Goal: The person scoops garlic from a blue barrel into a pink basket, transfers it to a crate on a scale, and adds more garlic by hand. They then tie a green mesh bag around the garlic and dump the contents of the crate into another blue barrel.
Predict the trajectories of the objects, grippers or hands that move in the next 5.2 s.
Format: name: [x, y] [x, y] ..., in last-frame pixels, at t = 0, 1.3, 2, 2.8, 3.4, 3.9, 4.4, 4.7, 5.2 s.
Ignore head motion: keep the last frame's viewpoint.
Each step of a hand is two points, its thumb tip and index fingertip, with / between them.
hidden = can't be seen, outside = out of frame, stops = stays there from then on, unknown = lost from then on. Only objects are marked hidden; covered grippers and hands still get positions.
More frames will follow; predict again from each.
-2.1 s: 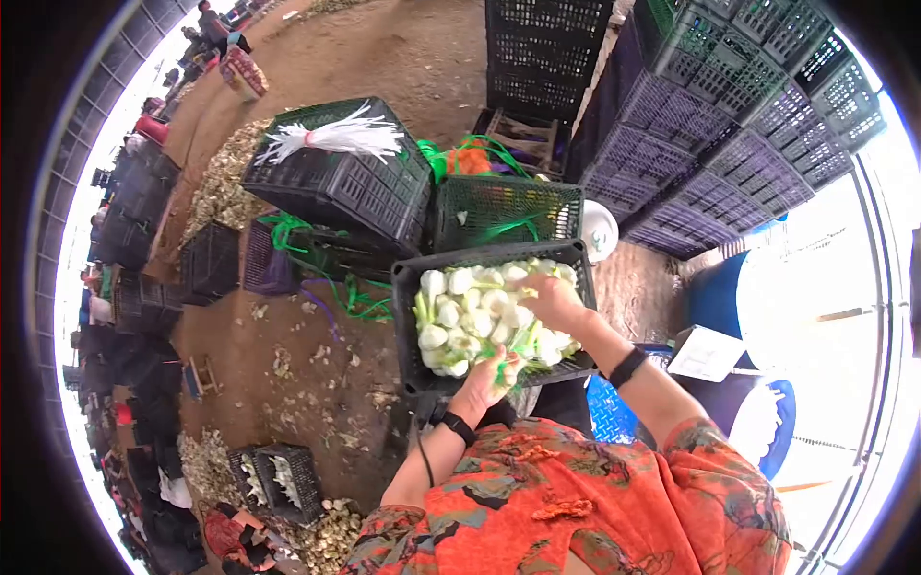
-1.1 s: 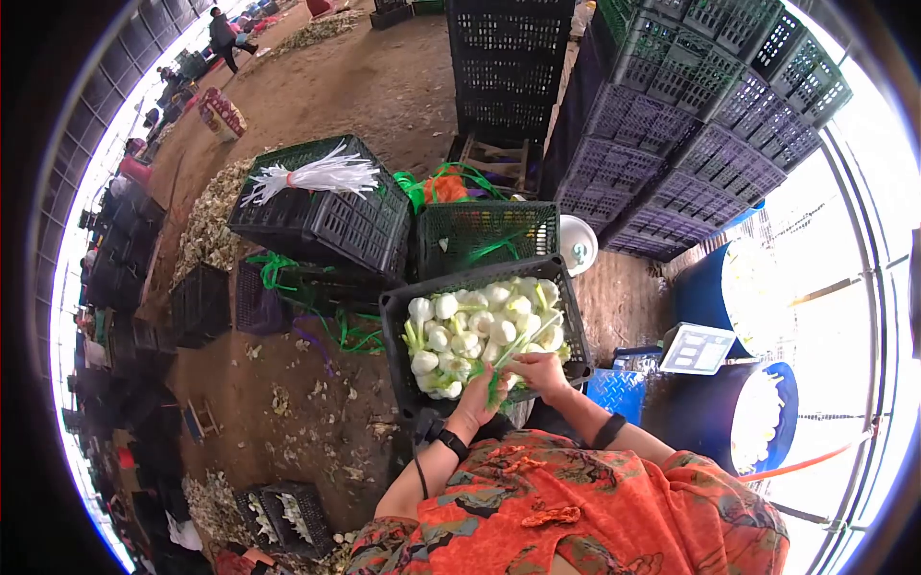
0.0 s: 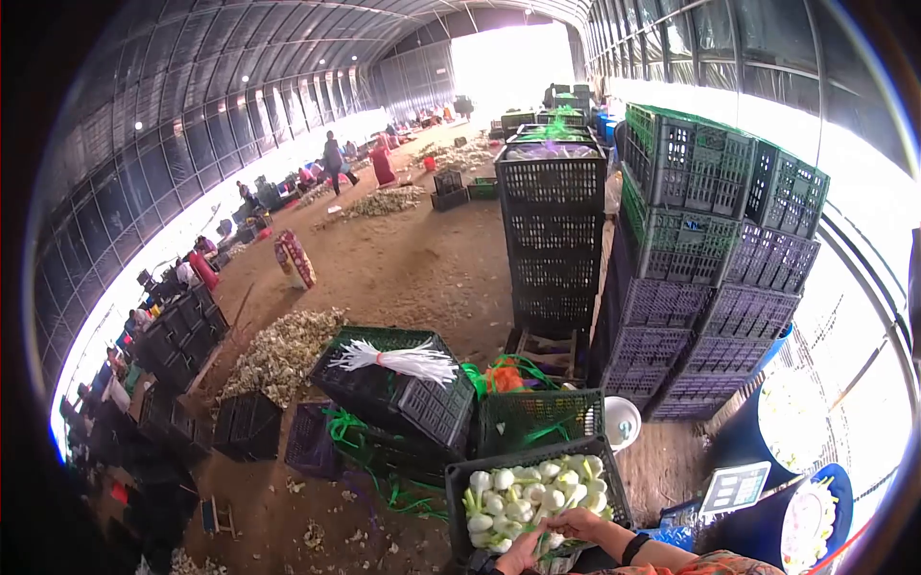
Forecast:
black crate of garlic: [535, 503] [527, 505] [535, 505] outside outside outside outside stops
green mesh bag of garlic: [535, 506] outside stops
left hand: [543, 548]/[541, 530] [476, 503]/[468, 496] [454, 514]/[451, 515] outside outside outside outside outside outside
right hand: [547, 519]/[546, 524] [604, 494]/[609, 486] [628, 482]/[629, 477] [454, 565]/[445, 563] outside outside outside outside outside

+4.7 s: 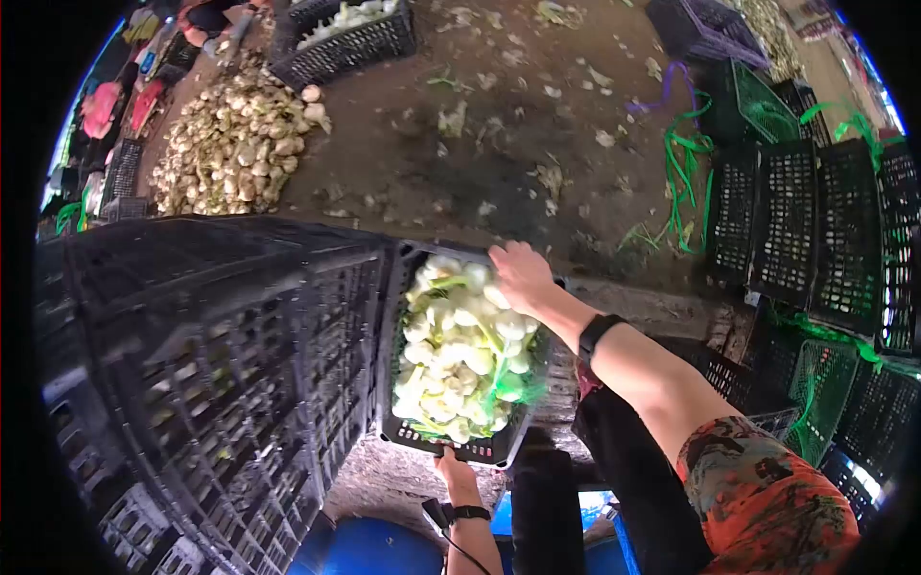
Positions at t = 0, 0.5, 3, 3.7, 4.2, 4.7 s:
green plastic crate: [820, 400] [820, 400] hidden hidden outside [561, 572]
left hand: [446, 442]/[438, 437] [485, 564]/[457, 549] unknown
right hand: [506, 270]/[502, 259] [648, 455]/[649, 453] unknown

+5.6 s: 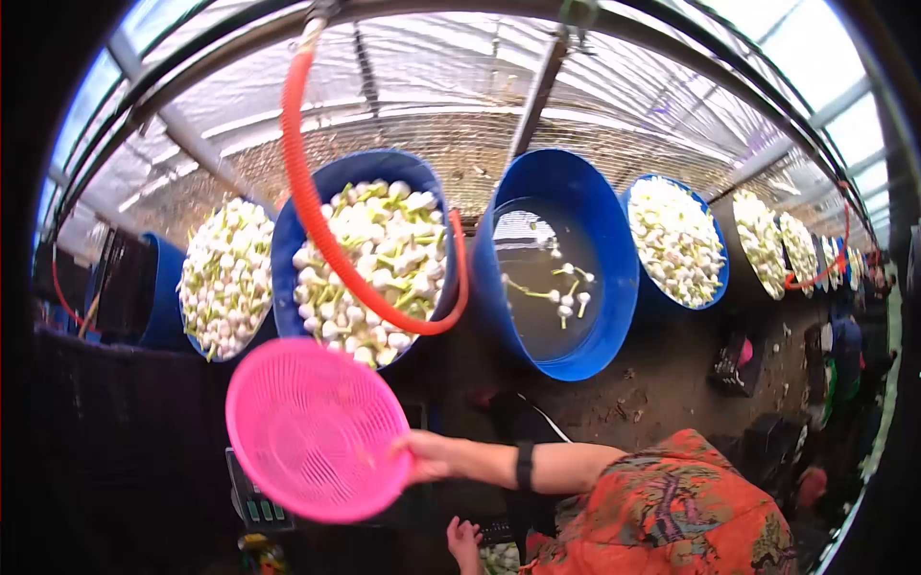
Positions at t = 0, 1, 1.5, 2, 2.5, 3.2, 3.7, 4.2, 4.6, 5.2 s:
pink plastic basket: [318, 428] [563, 242] [514, 273] [532, 235] [553, 236] [506, 266] [551, 216] [554, 244] [533, 285] [531, 284]
left hand: [467, 525]/[452, 517] [520, 310]/[501, 305] stops
right hand: [389, 456]/[365, 449] [572, 265]/[580, 238] [538, 277]/[544, 259] [567, 250]/[562, 236] [576, 251]/[561, 228] [527, 277]/[530, 267] [584, 235]/[582, 217] [572, 260]/[558, 236] [547, 303]/[548, 280] [566, 292]/[557, 280]

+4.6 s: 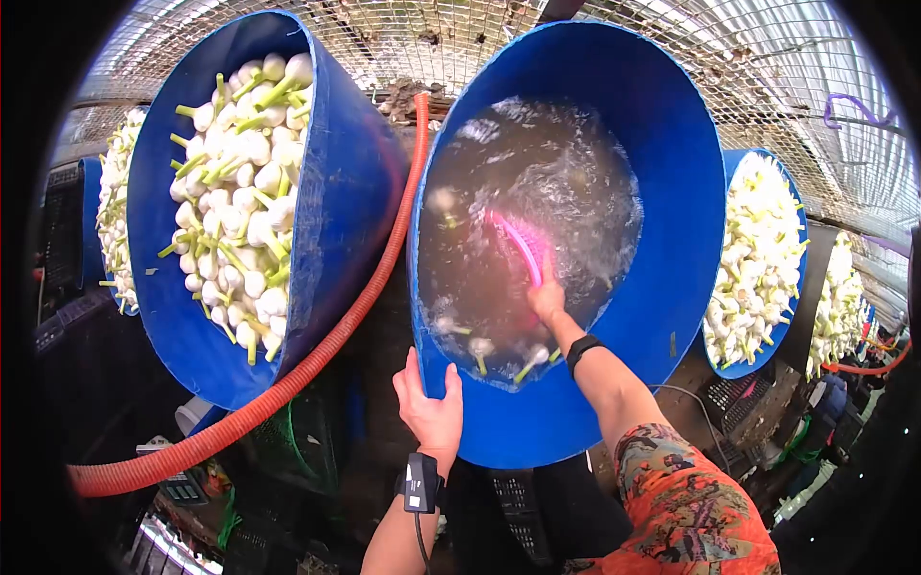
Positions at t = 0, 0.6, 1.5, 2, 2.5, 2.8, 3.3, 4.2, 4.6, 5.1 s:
pink plastic basket: [521, 249] [502, 283] [240, 528] [291, 550] [604, 167] [537, 174] [516, 272] [548, 161] [581, 181] [550, 265]
left hand: [451, 370]/[414, 350] [447, 370]/[408, 357] [364, 540]/[361, 531] [379, 509]/[371, 487] [436, 376]/[412, 353] stops
right hand: [533, 290]/[547, 251] [558, 335]/[553, 294] outside/[208, 542] outside [633, 209]/[640, 158] [558, 219]/[556, 170] [538, 297]/[518, 261] [636, 190]/[622, 126] [618, 209]/[582, 172] [568, 286]/[572, 245]

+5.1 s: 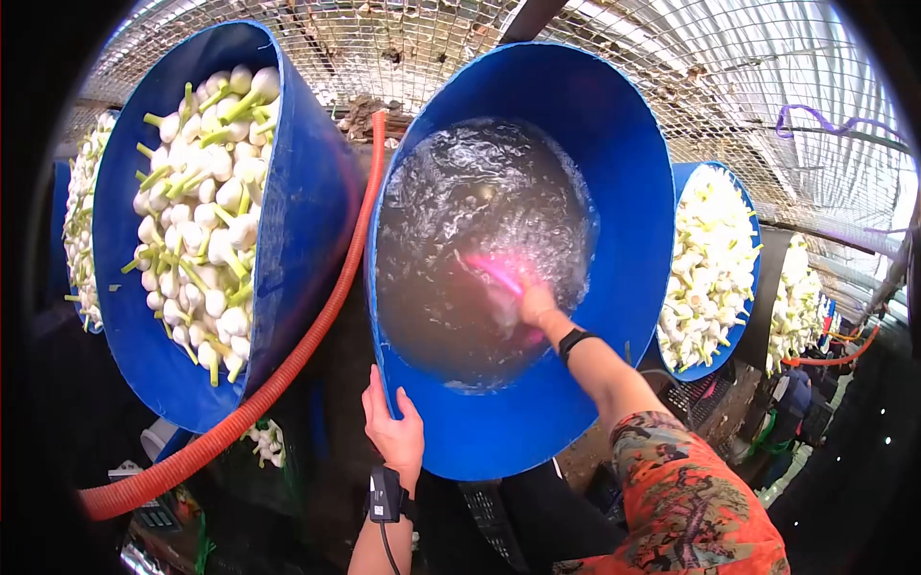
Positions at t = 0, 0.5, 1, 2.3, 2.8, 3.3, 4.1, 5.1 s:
pink plastic basket: [504, 280] [458, 323] [536, 160] [496, 377] hidden [148, 463] hidden hidden
left hand: [398, 392]/[376, 366] [394, 395]/[374, 370] [393, 395]/[375, 371] [398, 410]/[361, 386] [385, 561]/[384, 553] outside outside outside
right hand: [522, 300]/[525, 260] [512, 335]/[501, 288] [600, 207]/[592, 151] [574, 419]/[564, 365] [188, 399]/[198, 336] [397, 525]/[403, 524] outside outside

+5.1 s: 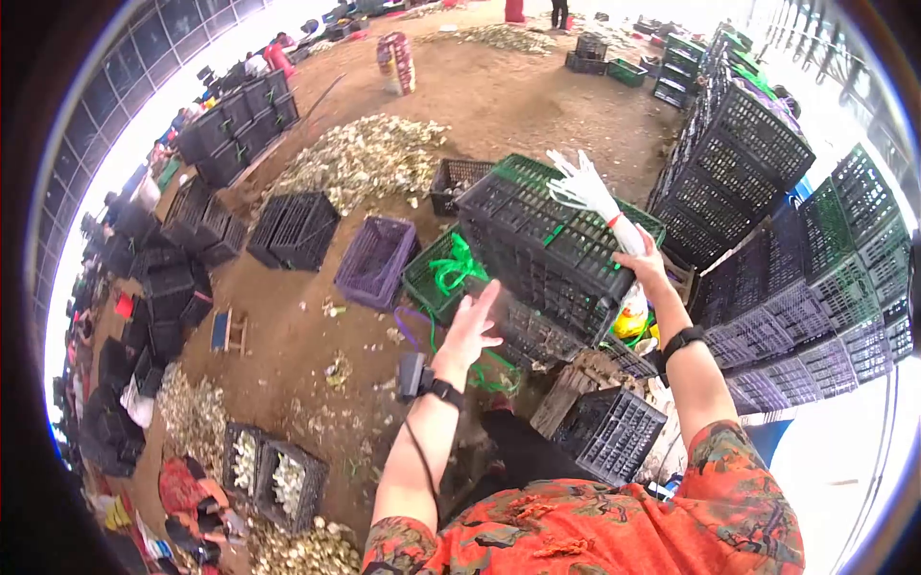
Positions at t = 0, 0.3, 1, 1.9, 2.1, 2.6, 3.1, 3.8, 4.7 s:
bundle of white zip ties: [602, 206] [606, 199] [382, 140] [439, 260] [432, 262] [369, 255] [390, 339] [396, 343] [410, 257]
dark green plastic crate: [558, 244] [560, 241] [413, 210] [386, 246] stops
bunch of green mesh strips: [494, 377] [494, 377] [494, 377] [494, 377] [494, 377] [494, 377] [494, 377] [459, 368] [436, 285]
left hand: [492, 289]/[482, 296] [540, 226]/[539, 237] [355, 216]/[363, 214] [352, 267]/[361, 282] [379, 259]/[397, 275] [379, 261]/[378, 258] [398, 348]/[396, 346] [405, 351]/[403, 353] [430, 273]/[430, 265]
right hand: [615, 258]/[635, 226] [619, 259]/[632, 240] [420, 171]/[427, 157] [428, 288]/[434, 289] [409, 295]/[416, 296] [439, 375]/[448, 380] [473, 382]/[482, 378] [453, 387]/[455, 386] [451, 331]/[454, 321]

